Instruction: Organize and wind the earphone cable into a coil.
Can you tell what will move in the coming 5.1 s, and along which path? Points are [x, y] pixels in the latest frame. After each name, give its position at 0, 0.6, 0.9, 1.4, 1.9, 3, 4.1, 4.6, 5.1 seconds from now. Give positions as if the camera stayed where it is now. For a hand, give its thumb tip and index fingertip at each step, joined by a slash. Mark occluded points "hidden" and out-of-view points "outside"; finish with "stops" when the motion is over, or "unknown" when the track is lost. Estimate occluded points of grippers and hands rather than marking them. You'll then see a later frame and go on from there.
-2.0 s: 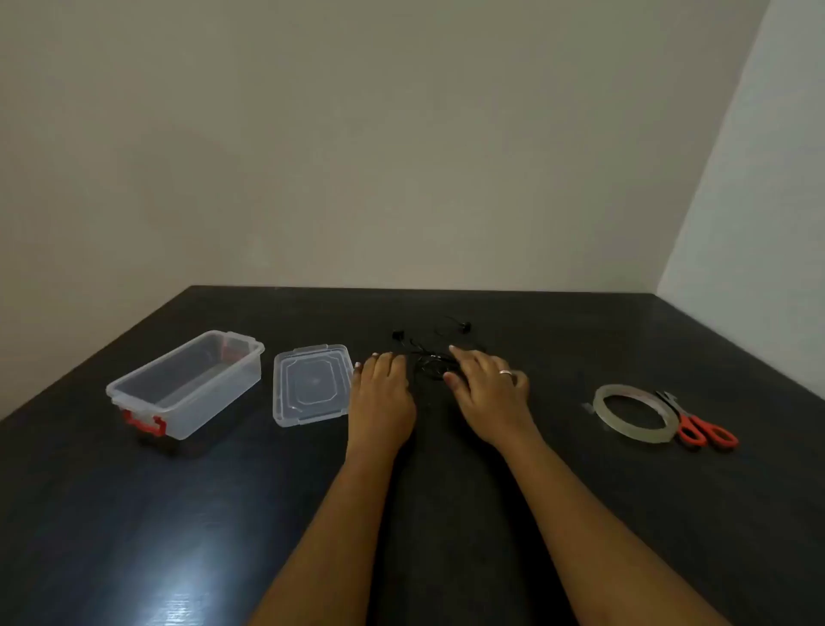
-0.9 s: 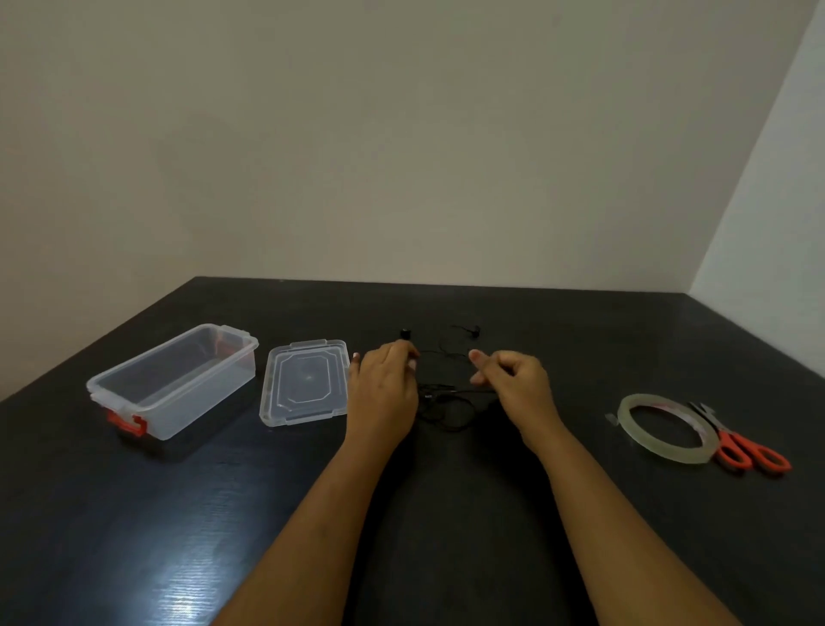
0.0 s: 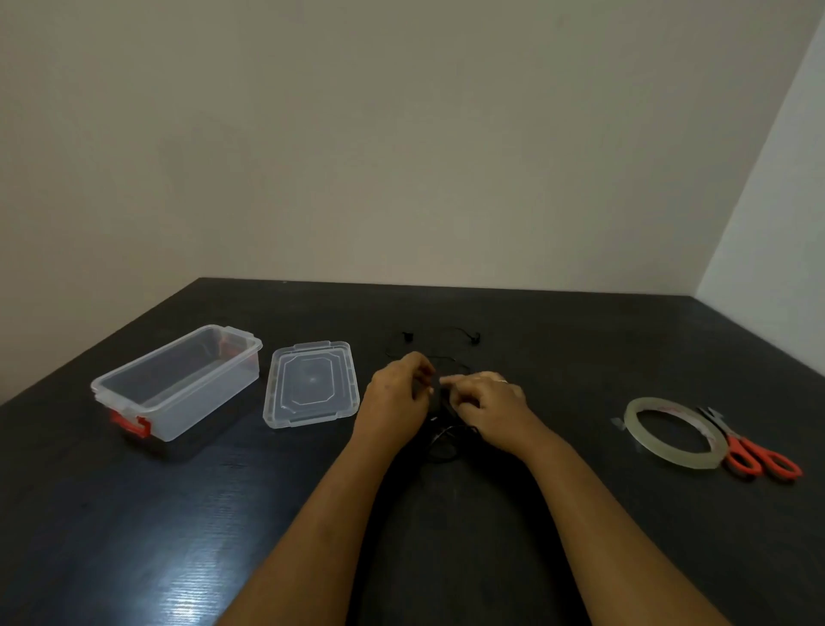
black wired earphones: [442, 419] [456, 417] [451, 419] [444, 417] [463, 412] [467, 399] [439, 407] [464, 414] [501, 405]
left hand: [426, 385]/[433, 369] [447, 370]/[448, 371] [419, 362]/[413, 365] [341, 326]/[355, 342] [419, 345]/[436, 337] [456, 375]/[465, 329] [347, 335]/[362, 331] [406, 366]/[426, 339] [489, 433]/[498, 384]
right hand: [461, 406]/[456, 419] [461, 367]/[464, 362] [466, 371]/[469, 368] [499, 354]/[493, 344] [492, 342]/[485, 332] [465, 347]/[449, 339] [490, 349]/[477, 342] [495, 344]/[489, 334] [507, 348]/[494, 345]

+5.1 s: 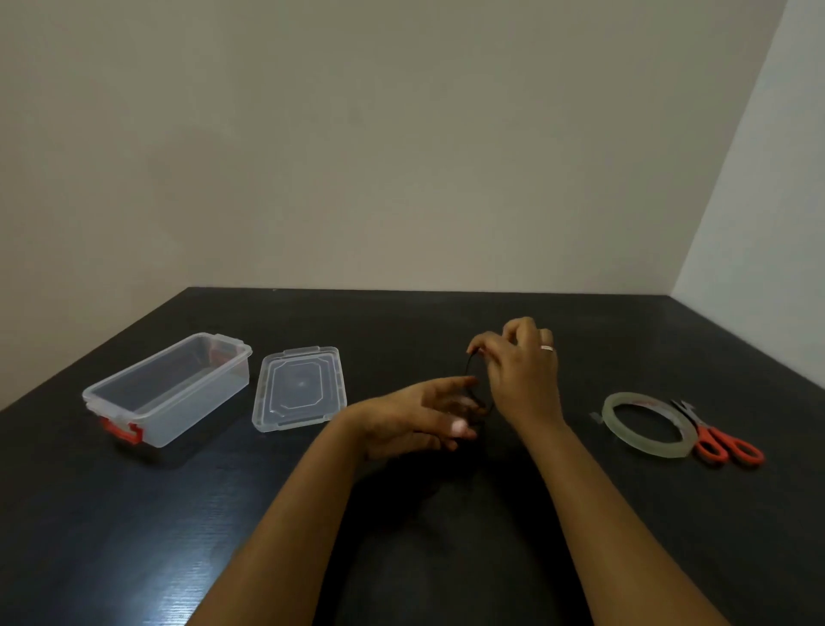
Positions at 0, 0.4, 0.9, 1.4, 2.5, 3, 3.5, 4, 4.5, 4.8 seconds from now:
black wired earphones: [477, 398] [458, 389] [464, 411] [457, 407] [468, 414] [451, 408] [448, 404] [483, 394] [442, 396] [461, 391]
left hand: [472, 428]/[481, 382] [452, 364]/[449, 350] [477, 391]/[461, 347] [432, 354]/[432, 364] [422, 361]/[419, 366] [428, 365]/[431, 366] [438, 373]/[439, 377] [432, 365]/[435, 376] [407, 363]/[427, 358] [402, 374]/[431, 373]
right hand: [490, 348]/[478, 345] [468, 341]/[461, 334] [454, 360]/[460, 356] [507, 336]/[507, 331] [537, 347]/[518, 338] [445, 347]/[433, 358] [436, 362]/[425, 367] [554, 341]/[556, 335] [437, 368]/[430, 379] [475, 339]/[473, 361]

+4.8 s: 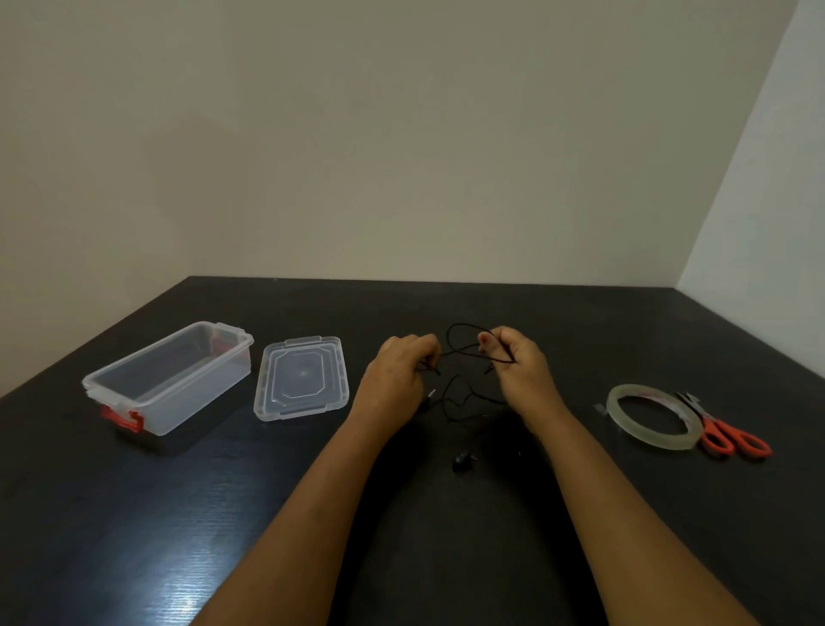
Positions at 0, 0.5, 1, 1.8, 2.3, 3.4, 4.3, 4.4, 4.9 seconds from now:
black wired earphones: [465, 381] [484, 383] [461, 359] [454, 386] [433, 397] [447, 396] [422, 356] [402, 358] [465, 387]
left hand: [406, 364]/[435, 363] [394, 355]/[412, 365] [464, 349]/[466, 345] [380, 318]/[392, 318] [388, 331]/[405, 332] [421, 356]/[441, 318] [418, 317]/[436, 301] [396, 314]/[403, 291] [436, 340]/[451, 323]
right hand: [480, 329]/[477, 351] [566, 336]/[551, 343] [467, 321]/[456, 342] [508, 353]/[518, 336] [451, 333]/[454, 309] [449, 342]/[446, 344] [432, 357]/[419, 368] [408, 367]/[399, 375] [464, 332]/[468, 332]

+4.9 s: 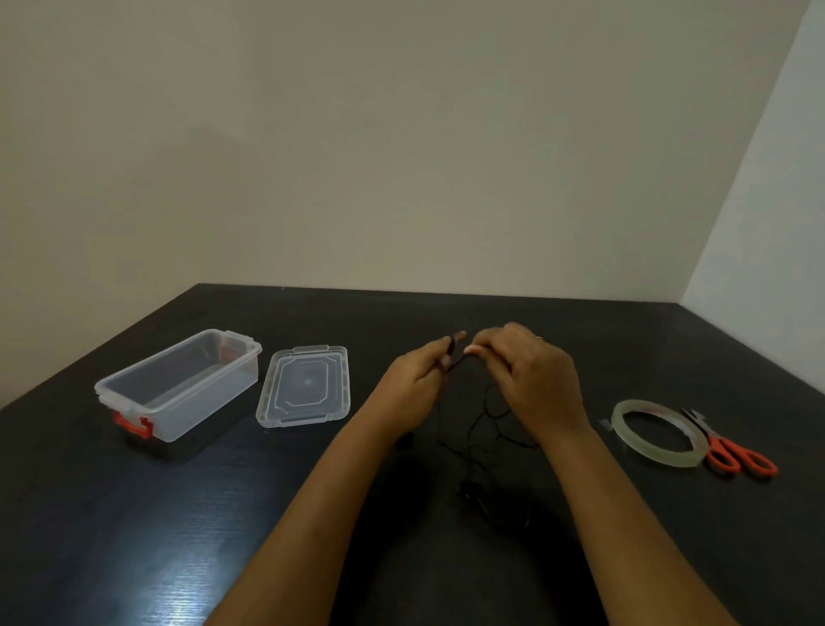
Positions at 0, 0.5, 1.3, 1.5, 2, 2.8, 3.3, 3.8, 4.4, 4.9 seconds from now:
black wired earphones: [472, 400] [433, 380] [469, 389] [459, 383] [405, 378] [418, 352] [391, 352] [453, 379] [427, 359] [428, 363]
left hand: [443, 352]/[458, 336] [437, 332]/[465, 320] [463, 366]/[484, 383] [445, 342]/[481, 347] [380, 324]/[392, 304] [409, 323]/[441, 312] [393, 349]/[402, 359] [452, 362]/[467, 390] [408, 331]/[441, 322] [408, 334]/[447, 329]
right hand: [472, 346]/[475, 346] [446, 360]/[436, 383] [480, 346]/[482, 348] [476, 354]/[463, 363] [418, 387]/[417, 383] [438, 380]/[425, 368] [427, 384]/[415, 386] [482, 341]/[467, 348] [450, 344]/[436, 376] [436, 362]/[421, 366]

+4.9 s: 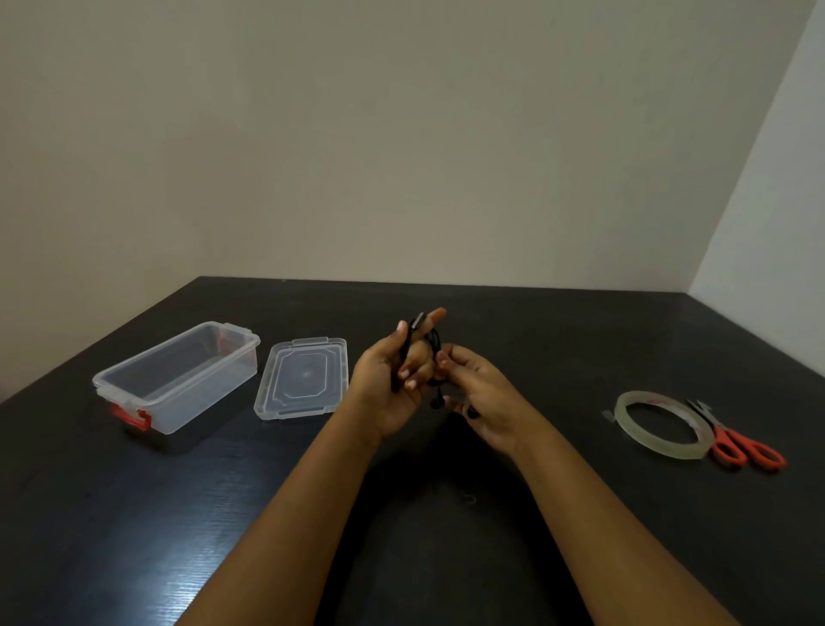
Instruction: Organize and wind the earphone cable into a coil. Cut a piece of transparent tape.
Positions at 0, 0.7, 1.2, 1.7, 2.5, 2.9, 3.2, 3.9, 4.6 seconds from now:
black wired earphones: [427, 354] [433, 355] [434, 359] [440, 367] [434, 362] [417, 355] [437, 368] [448, 396] [470, 412]
left hand: [406, 325]/[445, 319] [417, 335]/[453, 333] [421, 338]/[459, 337] [424, 342]/[461, 352] [408, 338]/[445, 341] [390, 325]/[423, 318] [411, 332]/[447, 328] [430, 373]/[429, 374] [457, 365]/[463, 362]
right hand: [434, 352]/[419, 357] [439, 369]/[419, 367] [441, 376]/[426, 375] [446, 394]/[431, 380] [480, 319]/[459, 325] [466, 402]/[434, 362] [446, 355]/[421, 366] [460, 383]/[468, 376] [515, 364]/[503, 364]

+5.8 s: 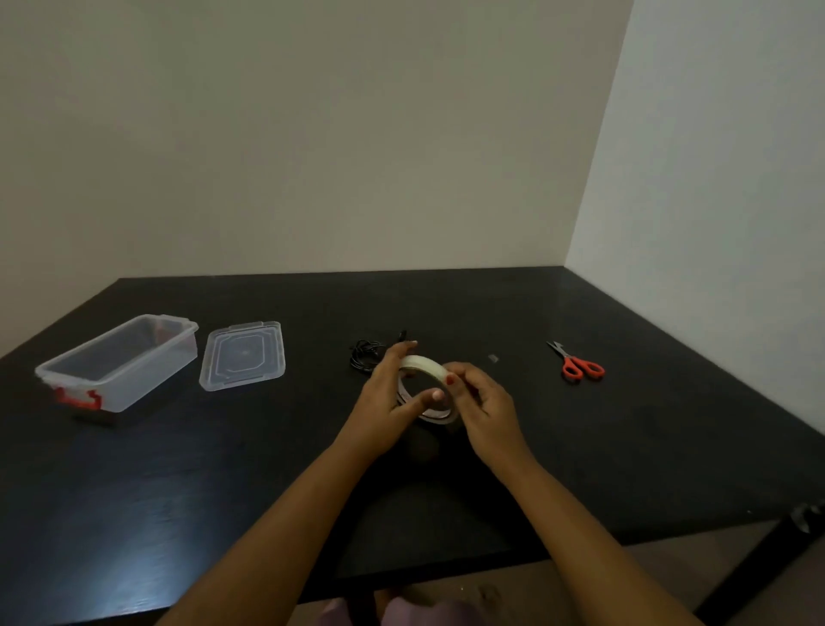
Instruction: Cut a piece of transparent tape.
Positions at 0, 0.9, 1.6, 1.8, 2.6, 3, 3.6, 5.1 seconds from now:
roll of transparent tape: [427, 390] [420, 393] [431, 406] [429, 405] [421, 406] [429, 394] [417, 386] [422, 391]
left hand: [443, 385]/[423, 343] [397, 372]/[412, 351] [416, 397]/[440, 358] [409, 388]/[433, 351] [423, 378]/[432, 362] [412, 368]/[406, 361] [396, 372]/[400, 350] [438, 375]/[437, 374]
right hand: [448, 377]/[433, 372] [441, 392]/[424, 388] [454, 385]/[442, 398] [452, 389]/[435, 396] [442, 367]/[428, 390] [457, 370]/[441, 384] [443, 387]/[414, 377] [430, 393]/[407, 384]

